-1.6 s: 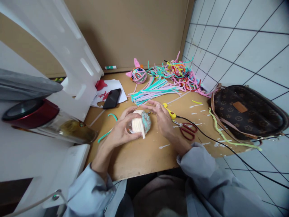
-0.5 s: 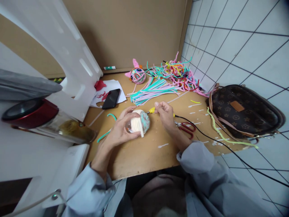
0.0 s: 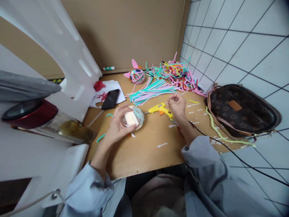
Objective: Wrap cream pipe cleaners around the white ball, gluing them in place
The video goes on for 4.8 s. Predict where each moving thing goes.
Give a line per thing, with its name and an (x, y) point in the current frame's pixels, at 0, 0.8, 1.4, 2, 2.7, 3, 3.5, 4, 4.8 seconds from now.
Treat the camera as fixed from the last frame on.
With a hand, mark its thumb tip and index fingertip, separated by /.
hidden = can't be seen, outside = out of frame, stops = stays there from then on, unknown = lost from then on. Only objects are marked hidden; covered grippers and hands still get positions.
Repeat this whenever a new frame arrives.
yellow hot glue gun: (161, 108) (157, 101) (148, 103) (147, 104) (147, 104) stops
right hand: (168, 100)/(168, 99) (160, 107)/(165, 101) (154, 109)/(158, 103) (154, 109)/(157, 103) (154, 109)/(157, 104) stops

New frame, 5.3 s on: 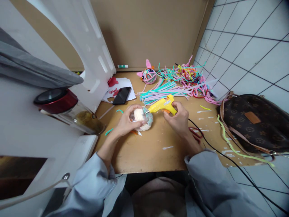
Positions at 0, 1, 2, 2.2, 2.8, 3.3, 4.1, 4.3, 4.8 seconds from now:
yellow hot glue gun: (164, 105) (169, 111) stops
right hand: (166, 111)/(169, 106) (164, 110)/(165, 117) (161, 112)/(161, 113) (161, 112)/(160, 113) (157, 117)/(156, 121) (152, 120)/(145, 116) (154, 123)/(147, 125) stops

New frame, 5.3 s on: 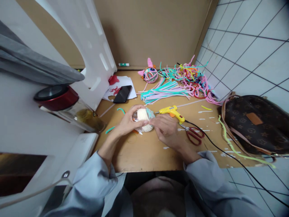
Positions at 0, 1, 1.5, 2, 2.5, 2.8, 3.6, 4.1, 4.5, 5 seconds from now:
left hand: (148, 122)/(145, 109) (149, 118)/(146, 110) (148, 118)/(145, 110) (148, 117)/(146, 110) (149, 118)/(146, 111) (149, 118)/(145, 111) (149, 120)/(146, 114) (149, 135)/(146, 112) (149, 130)/(146, 112) (149, 131)/(146, 112)

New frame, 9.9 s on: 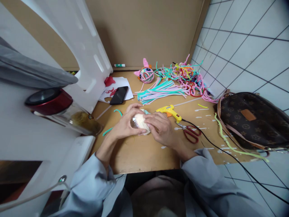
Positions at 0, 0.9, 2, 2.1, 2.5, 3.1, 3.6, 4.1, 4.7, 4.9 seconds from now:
ball wrapped in cream pipe cleaners: (141, 122) (141, 122) (141, 119) (140, 118) stops
yellow hot glue gun: (168, 110) (168, 110) (168, 110) (166, 109) (167, 109) (160, 100) (157, 102) stops
left hand: (147, 131)/(144, 115) (147, 134)/(145, 116) (145, 126)/(140, 112) (143, 123)/(138, 109) (141, 121)/(137, 108) (138, 121)/(135, 108) (139, 122)/(135, 109) stops
right hand: (149, 124)/(143, 124) (149, 125)/(143, 125) (159, 111)/(158, 108) (163, 108)/(168, 106) (169, 112)/(174, 110) (162, 105)/(166, 103) (162, 107)/(164, 106) stops

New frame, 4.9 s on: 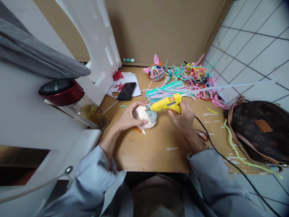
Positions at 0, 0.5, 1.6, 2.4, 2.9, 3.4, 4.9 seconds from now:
yellow hot glue gun: (168, 103) (169, 102) (170, 105) (169, 105) (178, 105) (177, 113) (177, 113)
right hand: (172, 109)/(174, 109) (171, 110)/(175, 108) (172, 111)/(175, 110) (170, 111)/(176, 112) (177, 110)/(181, 110) (175, 108)/(173, 106) (155, 113)/(149, 114)

